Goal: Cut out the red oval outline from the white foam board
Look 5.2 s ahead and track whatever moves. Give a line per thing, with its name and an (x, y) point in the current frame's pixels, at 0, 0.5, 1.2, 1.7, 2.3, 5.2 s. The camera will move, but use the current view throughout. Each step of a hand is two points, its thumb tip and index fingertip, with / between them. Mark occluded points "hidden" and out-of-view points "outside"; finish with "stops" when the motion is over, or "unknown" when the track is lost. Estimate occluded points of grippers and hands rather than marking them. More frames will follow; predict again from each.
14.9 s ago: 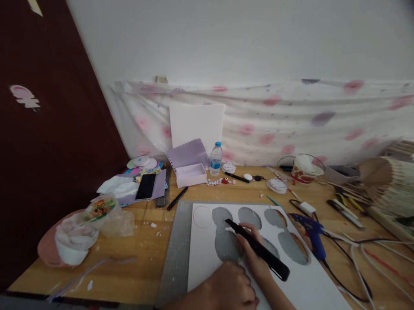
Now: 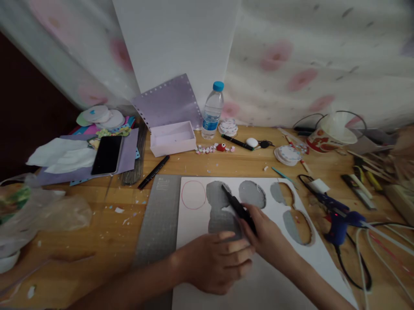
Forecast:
black utility knife: (240, 210) (233, 190) (219, 181) (218, 181) (222, 184) (223, 200)
left hand: (237, 287)/(251, 268) outside/(289, 279) (302, 278)/(304, 251) stops
right hand: (244, 218)/(240, 209) (241, 199)/(228, 182) (225, 186)/(211, 176) (223, 184)/(210, 177) (226, 187)/(215, 179) (231, 210)/(223, 196)

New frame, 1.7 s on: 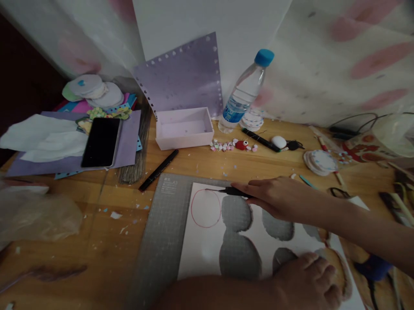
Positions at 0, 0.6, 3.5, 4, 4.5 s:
black utility knife: (245, 194) (247, 197) (247, 219) (247, 233) (250, 234)
right hand: (249, 197)/(232, 186) (251, 201)/(236, 188) (258, 233)/(246, 211) (256, 247)/(244, 219) (259, 245)/(244, 215)

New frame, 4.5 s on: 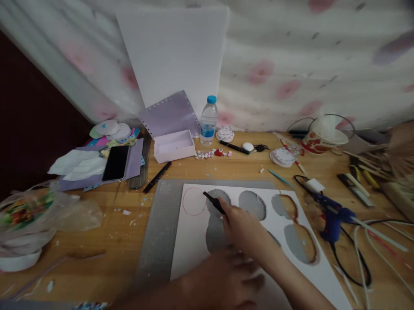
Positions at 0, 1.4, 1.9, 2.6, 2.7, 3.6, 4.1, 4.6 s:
black utility knife: (221, 209) (217, 221) (217, 221) (217, 224) (217, 225) (256, 204) (261, 208) (261, 208)
white foam board with oval holes: (249, 248) (255, 245) (255, 246) (256, 247) (255, 247) (244, 254) (251, 256) (252, 258)
left hand: outside/(263, 285) (211, 235)/(198, 196) stops
right hand: (229, 216)/(220, 199) (222, 228)/(213, 206) (223, 232)/(214, 207) (227, 240)/(216, 209) (227, 244)/(216, 212) (259, 212)/(256, 197) (202, 206)/(199, 206) (202, 205)/(201, 207)

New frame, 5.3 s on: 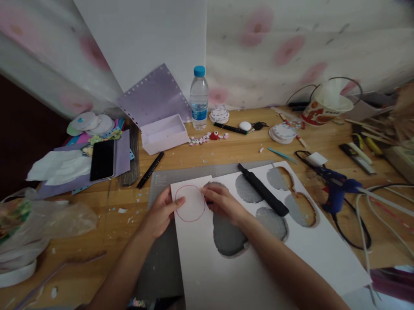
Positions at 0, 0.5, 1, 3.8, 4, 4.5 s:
black utility knife: (264, 191) (264, 191) (264, 191) (290, 201) (283, 219) (268, 218)
white foam board with oval holes: (257, 239) (256, 239) (256, 240) (180, 204) (175, 205) (171, 205)
left hand: (189, 198)/(185, 187) (188, 197)/(185, 186) (187, 198)/(185, 187) (234, 236)/(225, 190) (228, 238)/(223, 193) (234, 233)/(220, 195)
right hand: (201, 190)/(202, 196) (197, 182)/(202, 193) (193, 181)/(203, 195) (291, 215)/(290, 192) (287, 231)/(277, 206) (275, 224)/(256, 208)

